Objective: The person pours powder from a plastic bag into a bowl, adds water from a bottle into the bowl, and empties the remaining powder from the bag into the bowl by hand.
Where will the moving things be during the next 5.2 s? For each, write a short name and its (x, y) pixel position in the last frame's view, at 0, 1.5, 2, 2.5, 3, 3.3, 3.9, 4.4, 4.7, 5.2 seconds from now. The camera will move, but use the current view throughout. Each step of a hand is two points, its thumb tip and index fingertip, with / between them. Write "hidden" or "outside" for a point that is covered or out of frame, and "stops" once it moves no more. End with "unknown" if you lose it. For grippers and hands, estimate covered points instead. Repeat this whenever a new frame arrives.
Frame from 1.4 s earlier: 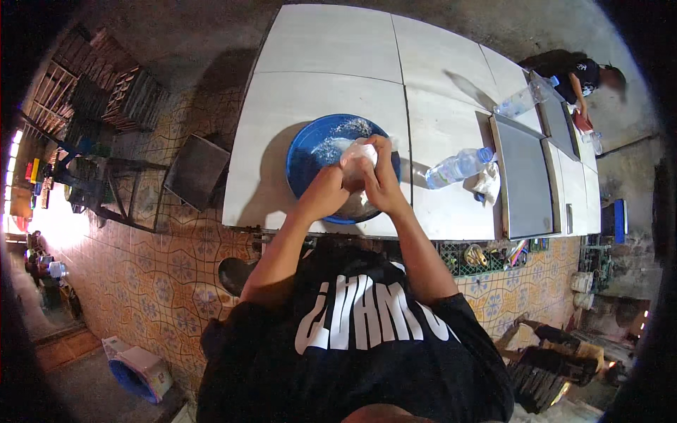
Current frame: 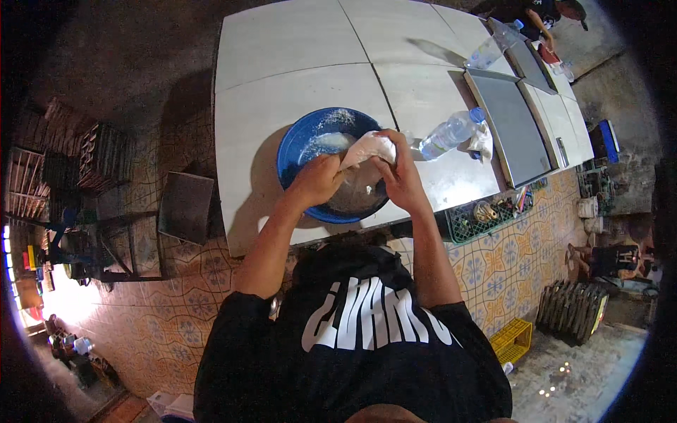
clear plastic bag of white powder: (369, 149) (386, 167) (369, 158) (353, 155) (350, 157) (352, 155) (352, 151) (354, 156) (357, 151) (352, 155)
left hand: (351, 175)/(342, 169) (367, 146)/(376, 157) (350, 159)/(350, 154) (357, 176)/(337, 152) (346, 185)/(334, 181) (346, 179)/(332, 175) (340, 181)/(329, 179) (351, 172)/(336, 172) (359, 175)/(345, 167) (348, 179)/(332, 180)
right hand: (371, 160)/(378, 133) (392, 189)/(400, 153) (375, 180)/(381, 146) (364, 168)/(359, 154) (365, 176)/(356, 164) (369, 170)/(357, 161) (367, 163)/(357, 151) (377, 179)/(361, 148) (373, 172)/(363, 146) (366, 175)/(358, 152)

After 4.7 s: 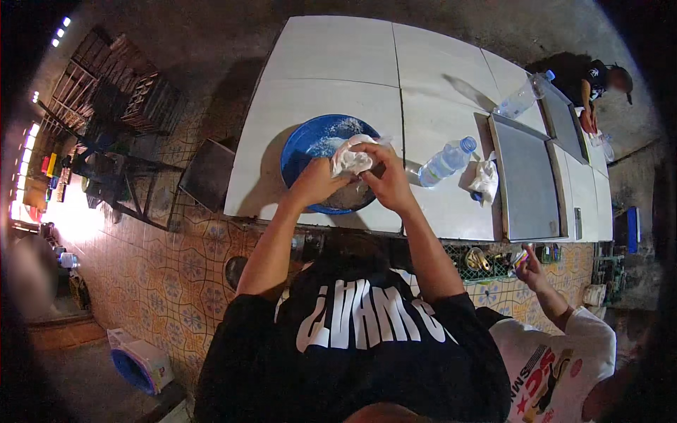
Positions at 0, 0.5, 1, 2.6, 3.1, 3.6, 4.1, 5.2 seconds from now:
clear plastic bag of white powder: (354, 155) (351, 159) (359, 166) (356, 160) (358, 167) (401, 161) (401, 173) (401, 177)
left hand: (352, 177)/(344, 169) (343, 180)/(331, 178) (350, 169)/(347, 170) (330, 156)/(336, 153) (341, 148)/(340, 149) (318, 168)/(319, 161) (304, 195)/(292, 176) (311, 199)/(288, 183)
right hand: (363, 176)/(357, 150) (357, 178)/(353, 155) (367, 187)/(367, 157) (362, 180)/(360, 171) (355, 186)/(357, 172) (401, 178)/(402, 169) (403, 187)/(405, 176) (422, 165)/(432, 149)

